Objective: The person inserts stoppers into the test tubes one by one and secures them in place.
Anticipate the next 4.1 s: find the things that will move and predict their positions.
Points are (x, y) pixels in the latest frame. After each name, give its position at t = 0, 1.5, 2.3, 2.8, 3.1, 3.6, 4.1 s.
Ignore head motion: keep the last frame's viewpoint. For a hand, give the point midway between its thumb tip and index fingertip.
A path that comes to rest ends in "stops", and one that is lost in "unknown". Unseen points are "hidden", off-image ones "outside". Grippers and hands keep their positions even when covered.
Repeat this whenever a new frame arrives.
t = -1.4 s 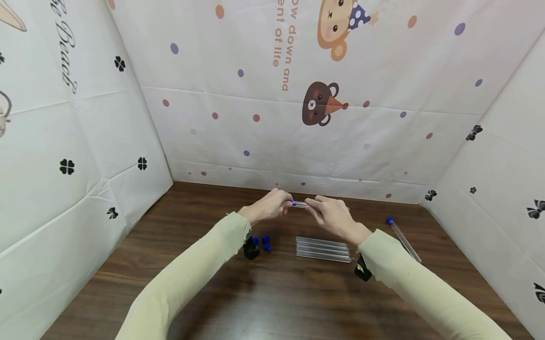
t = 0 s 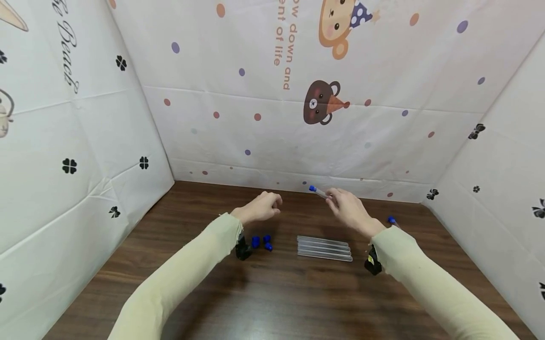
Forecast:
clear test tube: (330, 198) (319, 206) (319, 202) (340, 197) (352, 198) (376, 201) (398, 210)
blue stopper: (313, 189) (296, 203) (299, 196) (325, 185) (339, 186) (364, 188) (386, 196)
left hand: (283, 210) (297, 205) (289, 204) (276, 209) (274, 212) (272, 213) (272, 216)
right hand: (328, 198) (310, 207) (314, 202) (339, 197) (354, 198) (379, 201) (401, 210)

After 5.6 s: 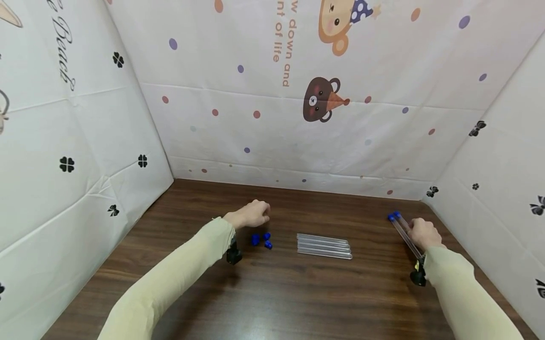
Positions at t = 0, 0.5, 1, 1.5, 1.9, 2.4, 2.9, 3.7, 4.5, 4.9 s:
left hand: (271, 218) (269, 220) (269, 222) (266, 222) (266, 222) (266, 223) (266, 223) (267, 224) (268, 235) (268, 238)
right hand: (416, 231) (416, 233) (416, 234) (409, 218) (387, 202) (364, 198) (345, 207) (325, 230) (319, 240) (320, 240)

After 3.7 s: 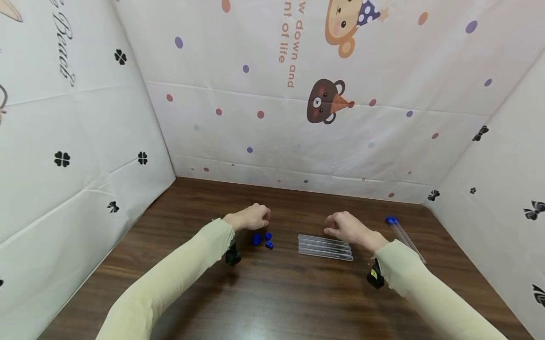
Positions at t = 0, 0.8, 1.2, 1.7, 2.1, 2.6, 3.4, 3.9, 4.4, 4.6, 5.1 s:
clear test tube: (324, 239) (323, 239) (323, 238) (325, 231) (329, 216) (333, 205) (334, 201) (332, 202) (328, 203) (327, 204) (323, 203)
blue stopper: (268, 236) (268, 237) (268, 236) (268, 236) (271, 233) (274, 221) (278, 210) (282, 207) (284, 205) stops
left hand: (269, 224) (270, 235) (270, 238) (269, 240) (271, 236) (276, 225) (281, 215) (284, 212) (286, 209) (287, 209) (290, 206)
right hand: (327, 231) (320, 241) (321, 242) (324, 233) (329, 216) (333, 206) (331, 203) (327, 204) (324, 205) (322, 205) (318, 206)

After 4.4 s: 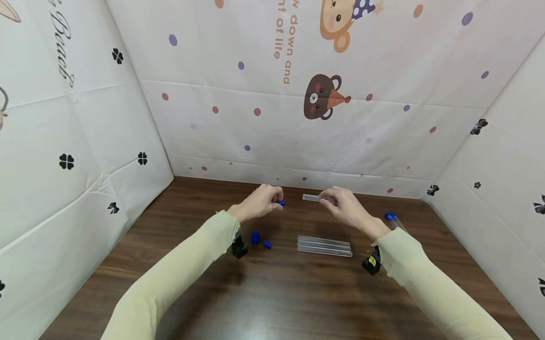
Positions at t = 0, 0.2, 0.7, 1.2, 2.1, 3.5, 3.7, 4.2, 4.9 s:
blue stopper: (282, 203) (282, 203) (284, 200) (286, 200) (288, 200) (291, 201) (292, 201) stops
left hand: (284, 207) (285, 207) (288, 203) (289, 203) (292, 204) stops
right hand: (322, 202) (320, 203) (316, 203) (314, 204) (311, 205) (308, 205) stops

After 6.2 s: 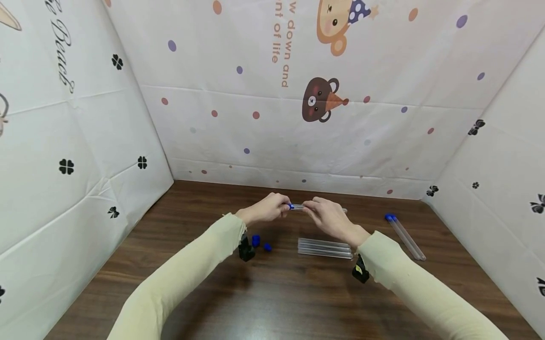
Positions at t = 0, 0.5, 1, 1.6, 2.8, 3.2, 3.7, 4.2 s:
clear test tube: (318, 208) (320, 209) (321, 211) (320, 211) (325, 206) (338, 203) (358, 201) (374, 210)
blue stopper: (291, 206) (292, 207) (293, 209) (294, 208) (305, 198) (322, 192) (345, 188) (364, 196)
left hand: (291, 211) (292, 212) (292, 215) (293, 213) (284, 211) (281, 212) (279, 215) (278, 217)
right hand: (305, 210) (306, 211) (308, 214) (306, 213) (320, 206) (337, 202) (358, 200) (377, 211)

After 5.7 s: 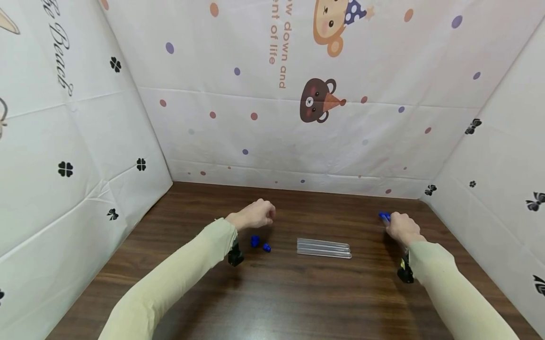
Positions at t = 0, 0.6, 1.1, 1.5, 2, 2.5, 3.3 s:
right hand: (397, 229) (399, 229) (396, 223) (369, 209) (346, 206) (334, 213) (323, 240)

